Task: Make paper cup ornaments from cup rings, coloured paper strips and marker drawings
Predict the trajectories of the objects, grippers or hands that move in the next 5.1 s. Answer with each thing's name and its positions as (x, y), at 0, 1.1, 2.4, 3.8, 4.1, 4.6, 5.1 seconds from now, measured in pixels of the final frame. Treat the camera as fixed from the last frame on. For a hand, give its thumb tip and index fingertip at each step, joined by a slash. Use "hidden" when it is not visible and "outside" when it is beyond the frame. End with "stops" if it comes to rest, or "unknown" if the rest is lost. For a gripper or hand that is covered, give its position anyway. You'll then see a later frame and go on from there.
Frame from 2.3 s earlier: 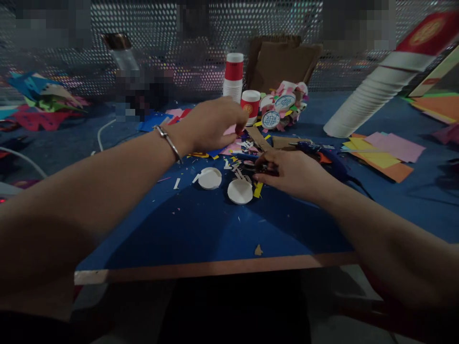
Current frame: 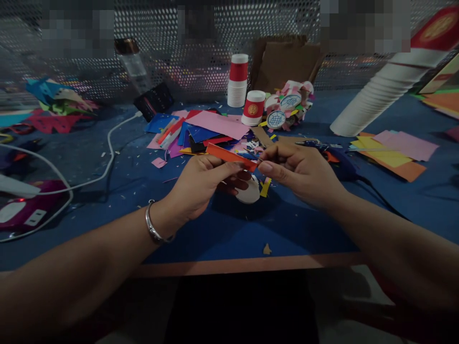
orange paper strip: (231, 158) (231, 162) (228, 163) (227, 163) (228, 163) (231, 164) (241, 177)
left hand: (250, 163)/(250, 169) (253, 166)/(251, 173) (247, 166)/(250, 174) (248, 164)/(248, 172) (249, 165)/(249, 173) (250, 168)/(251, 178) (257, 184)/(252, 196)
right hand: (250, 165)/(259, 170) (248, 175)/(262, 173) (250, 176)/(261, 175) (248, 177)/(263, 175) (249, 175)/(263, 175) (253, 173)/(264, 179) (249, 173)/(263, 172)

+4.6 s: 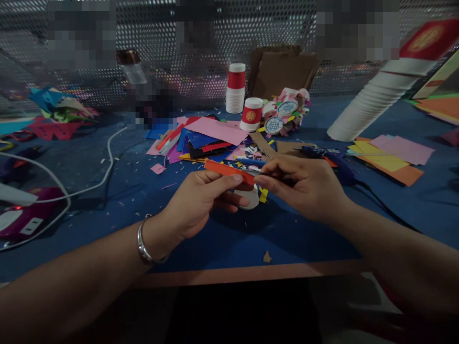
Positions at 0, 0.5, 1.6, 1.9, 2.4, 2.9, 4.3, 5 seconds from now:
orange paper strip: (229, 171) (240, 183) (253, 198) (253, 199) (248, 190) (235, 172) (256, 190) (224, 164)
small metal scissors: (262, 173) (262, 169) (269, 174) (270, 179) (262, 182) (258, 175) (274, 159) (265, 170)
left hand: (249, 175)/(250, 185) (256, 190)/(251, 202) (264, 207)/(254, 209) (269, 208)/(252, 203) (254, 185)/(244, 185) (239, 168)/(233, 175) (259, 184)/(250, 174) (244, 172)/(232, 168)
right hand: (252, 179)/(263, 185) (248, 180)/(262, 178) (247, 190)/(260, 188) (246, 191)/(259, 192) (242, 194)/(253, 191) (245, 184)/(253, 179) (253, 167)/(271, 162) (253, 179)/(259, 187)

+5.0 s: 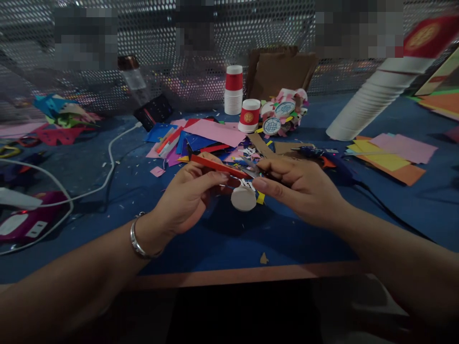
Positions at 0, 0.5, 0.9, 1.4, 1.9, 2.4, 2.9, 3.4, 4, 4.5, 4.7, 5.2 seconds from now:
orange paper strip: (219, 167) (216, 167) (220, 170) (219, 171) (219, 172) (220, 175) (223, 176) (224, 178) (228, 180) (229, 180) (228, 180) (230, 183)
small metal scissors: (259, 173) (252, 181) stops
left hand: (238, 175)/(227, 171) (233, 177)/(224, 173) (234, 178)/(223, 173) (234, 181)/(225, 175) (239, 179)/(228, 176) (243, 181)/(237, 181) (246, 184)/(244, 185) (244, 184)/(243, 185) (246, 183)/(241, 188) (246, 185)/(240, 185) (245, 183)/(238, 185) (251, 190)/(240, 189)
right hand: (246, 182)/(254, 189) (242, 191)/(252, 197) (241, 192)/(251, 200) (244, 190)/(253, 201) (246, 191)/(258, 200) (247, 190)/(260, 200) (248, 190)/(260, 201) (248, 191)/(260, 202) (249, 192)/(264, 203) stops

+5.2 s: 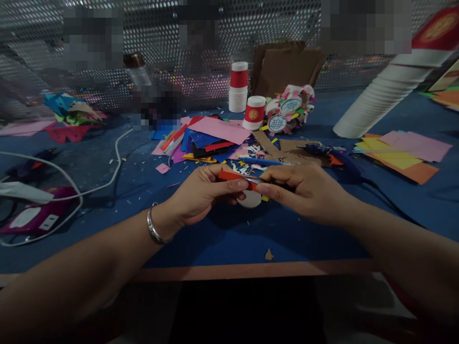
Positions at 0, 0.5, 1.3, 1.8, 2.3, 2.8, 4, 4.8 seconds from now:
orange paper strip: (237, 179) (236, 181) (254, 188) (252, 188) (261, 206) (255, 193) (243, 183) (240, 185)
left hand: (258, 185)/(246, 184) (249, 183)/(244, 182) (260, 188)/(250, 190) (261, 185)/(245, 183) (270, 200)/(251, 189) (263, 190)/(248, 185) stops
right hand: (254, 187)/(270, 198) (252, 189)/(269, 198) (253, 184)/(267, 192) (251, 188)/(267, 199) (242, 202)/(256, 199) (244, 193)/(259, 193) (250, 196)/(274, 202) (252, 194)/(274, 202)

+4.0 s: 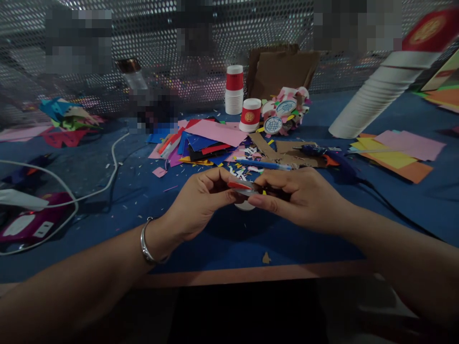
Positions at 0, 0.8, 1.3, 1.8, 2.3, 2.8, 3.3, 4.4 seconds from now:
orange paper strip: (238, 187) (235, 189) (233, 187) (233, 187) (235, 187) (235, 184) (237, 176) (251, 163)
small metal scissors: (252, 190) (252, 190) (252, 190) (253, 189) (254, 189) (253, 188) (264, 164) (257, 178)
left hand: (259, 195)/(240, 189) (256, 195)/(238, 192) (254, 195)/(236, 189) (253, 193)/(237, 188) (254, 190)/(238, 187) (252, 191)/(237, 187) (236, 174)/(235, 174) (256, 186)/(243, 176)
right hand: (245, 200)/(269, 205) (247, 198)/(270, 205) (246, 200)/(269, 204) (247, 196)/(272, 204) (248, 196)/(274, 205) (249, 194)/(274, 203) (252, 174)/(265, 177) (239, 196)/(257, 190)

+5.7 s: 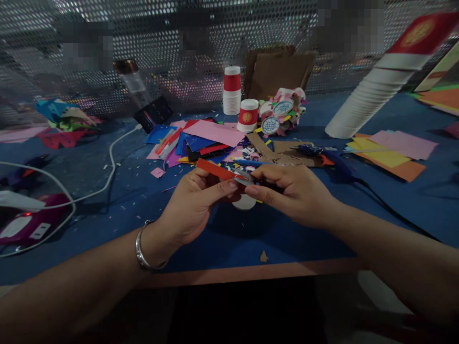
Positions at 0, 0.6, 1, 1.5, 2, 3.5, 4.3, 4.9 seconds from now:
orange paper strip: (221, 173) (221, 173) (223, 175) (223, 173) (222, 173) (225, 172) (239, 185) (234, 179)
small metal scissors: (250, 180) (251, 181) (253, 181) (259, 169) (267, 172) (250, 182) stops
left hand: (252, 182)/(242, 178) (249, 182)/(241, 177) (252, 184)/(241, 182) (244, 179)/(237, 177) (235, 174)/(231, 179) (231, 178)/(231, 165) (236, 196)/(250, 172) (237, 189)/(241, 167)
right hand: (240, 189)/(256, 196) (242, 190)/(258, 199) (244, 190)/(259, 200) (251, 176)/(262, 187) (258, 179)/(274, 182) (242, 189)/(254, 197) (240, 190)/(256, 205) (242, 188)/(257, 201)

